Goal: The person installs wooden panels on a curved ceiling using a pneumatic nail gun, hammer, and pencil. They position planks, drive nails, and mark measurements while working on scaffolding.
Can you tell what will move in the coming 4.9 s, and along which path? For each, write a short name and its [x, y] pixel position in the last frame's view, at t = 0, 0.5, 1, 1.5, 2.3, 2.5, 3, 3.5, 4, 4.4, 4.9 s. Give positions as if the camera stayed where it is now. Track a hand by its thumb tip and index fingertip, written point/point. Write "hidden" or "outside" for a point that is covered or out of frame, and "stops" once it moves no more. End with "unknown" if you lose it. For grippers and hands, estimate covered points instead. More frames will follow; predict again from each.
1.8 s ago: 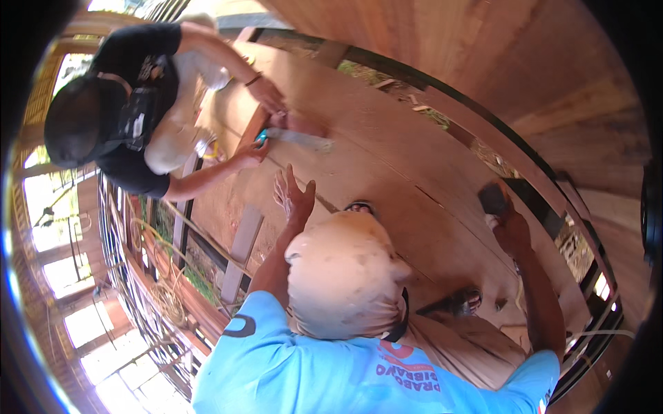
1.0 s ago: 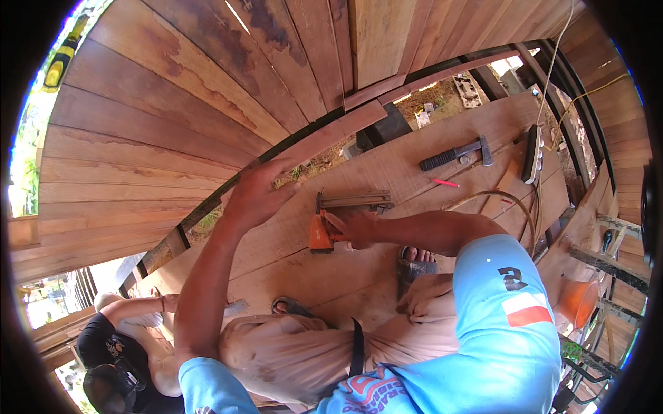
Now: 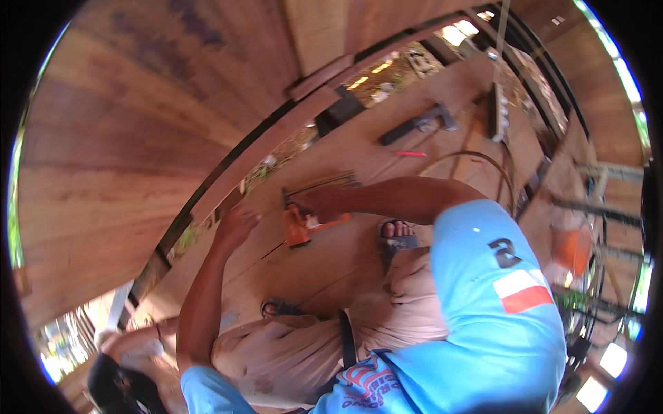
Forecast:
orange pneumatic nail gun: [301, 220] [301, 219] [301, 221] [299, 221] [298, 220] [302, 217] [374, 177] [433, 174] [438, 175] [456, 178] [456, 178]
left hand: [258, 218]/[251, 211] [254, 212]/[250, 206] [238, 155]/[234, 148] [138, 70]/[143, 60] [86, 133]/[96, 120] [90, 130]/[99, 117] [140, 129]/[145, 119] [183, 120]/[185, 116] [200, 125]/[201, 122] [197, 171]/[202, 167] unknown
right hand: [311, 227]/[296, 205] [289, 211]/[282, 199] [274, 185]/[273, 178] [316, 214]/[304, 200] [326, 233]/[305, 199] [333, 229]/[303, 201] [390, 198]/[385, 170] [444, 195]/[447, 168] [451, 204]/[452, 172] [468, 222]/[465, 203] [531, 289]/[521, 296]

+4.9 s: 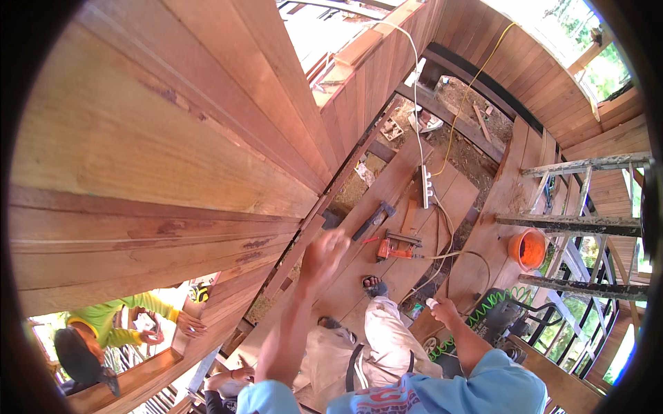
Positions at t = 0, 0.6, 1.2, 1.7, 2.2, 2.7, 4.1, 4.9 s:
short reddish wooden board: [358, 49] [358, 49] [361, 48] [409, 161] [393, 273] [303, 292] hidden hidden
left hand: [347, 240]/[342, 231] [353, 67]/[345, 59] [363, 67]/[352, 64] [377, 175]/[383, 190] [348, 290]/[365, 294] [276, 335]/[288, 327] unknown
right hand: [431, 304]/[431, 306] [413, 329]/[411, 326] [396, 329]/[392, 330] [424, 257]/[420, 250] [413, 269]/[404, 255] [327, 284]/[326, 270] unknown

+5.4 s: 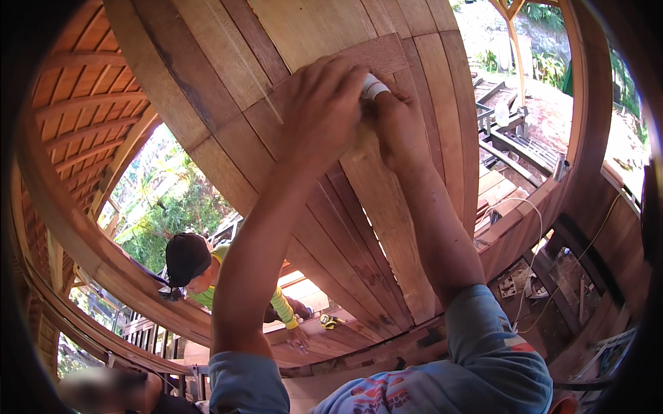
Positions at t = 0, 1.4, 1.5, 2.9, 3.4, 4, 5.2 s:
short reddish wooden board: [338, 75] [330, 69] [329, 68] [333, 67] [338, 64] [340, 61] [336, 68]
left hand: [349, 97]/[357, 71] [354, 78]/[359, 54] [354, 78]/[358, 54] [358, 80]/[358, 58] [360, 76]/[362, 63] [367, 75]/[364, 63] [359, 73]/[365, 63]
right hand: [368, 84]/[360, 75] [424, 254]/[417, 259] [425, 255]/[417, 260] [434, 261]/[430, 266] [425, 269]/[424, 274] [420, 278]/[420, 280] [405, 290]/[405, 292]

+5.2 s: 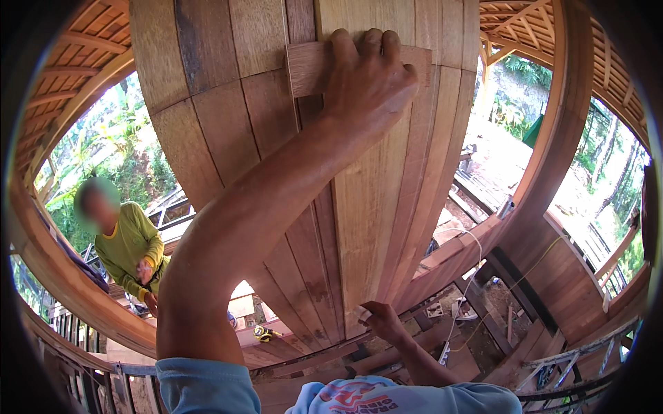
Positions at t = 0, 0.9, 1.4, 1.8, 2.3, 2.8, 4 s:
short reddish wooden board: [360, 67] [361, 65] [357, 65] [357, 64] [390, 71] [378, 220] [325, 384]
left hand: [386, 81]/[393, 74] [389, 82]/[392, 73] [373, 78]/[387, 70] [371, 73]/[388, 64] [378, 85]/[410, 53] [390, 259]/[366, 204] [333, 379]/[321, 369]
right hand: [359, 310]/[358, 312] [363, 321]/[355, 315] [356, 320]/[354, 318] [350, 320]/[351, 320] [354, 318]/[352, 316] [408, 296]/[402, 300] [434, 260]/[434, 261]

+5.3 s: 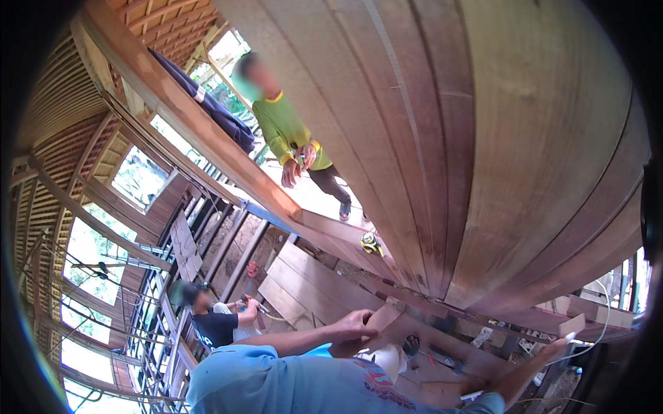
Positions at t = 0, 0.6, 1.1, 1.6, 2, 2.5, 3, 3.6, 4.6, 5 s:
short reddish wooden board: [381, 319] [357, 314] [286, 269] [281, 265] [288, 248] [302, 246] [320, 251] [536, 230] hidden hidden
short reddish wooden board: [571, 326] [312, 330] [262, 271] [274, 268] [278, 251] [288, 252] [302, 261] [558, 291] hidden hidden
left hand: [378, 335]/[377, 321] [361, 309]/[366, 299] [290, 267]/[291, 258] [284, 261]/[288, 251] [291, 258]/[302, 242] [304, 272]/[316, 257] [320, 286]/[333, 258] [447, 346]/[515, 176] unknown
right hand: [564, 333]/[557, 338] [421, 368]/[415, 372] [303, 320]/[315, 323] [291, 308]/[296, 294] [286, 288]/[303, 266] [292, 291]/[317, 267] [295, 298]/[335, 269] [363, 263]/[495, 241] [555, 288]/[575, 242] [543, 279]/[564, 229]

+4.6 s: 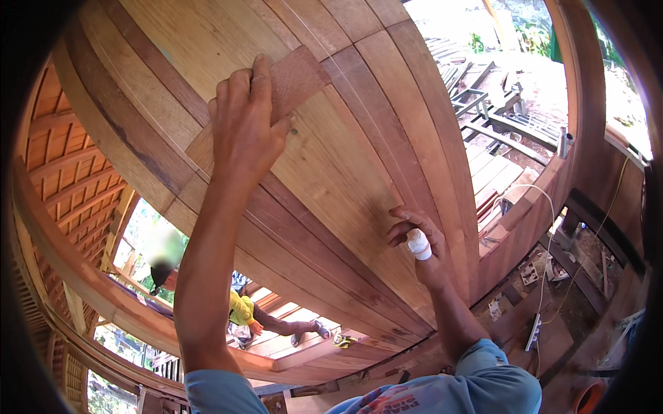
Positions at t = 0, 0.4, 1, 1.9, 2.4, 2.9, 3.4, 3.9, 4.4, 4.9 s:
short reddish wooden board: [259, 109] [271, 105] [267, 105] [268, 102] [268, 102] [268, 102] [270, 100] [276, 84] [258, 102] [205, 272]
left hand: [289, 114]/[268, 57] [304, 110]/[291, 58] [301, 111]/[301, 63] [304, 104]/[302, 63] [308, 104]/[296, 61] [304, 107]/[292, 63] [300, 106]/[291, 62] [298, 113]/[254, 65] [300, 99]/[219, 73] [149, 271]/[129, 242]
right hand: [410, 236]/[399, 213] [397, 240]/[387, 216] [401, 246]/[389, 238] [407, 265]/[393, 265] [404, 271]/[391, 272] [410, 272]/[399, 272] [406, 272]/[398, 271] [406, 282]/[394, 283] [398, 297]/[388, 300] [398, 306]/[390, 307]

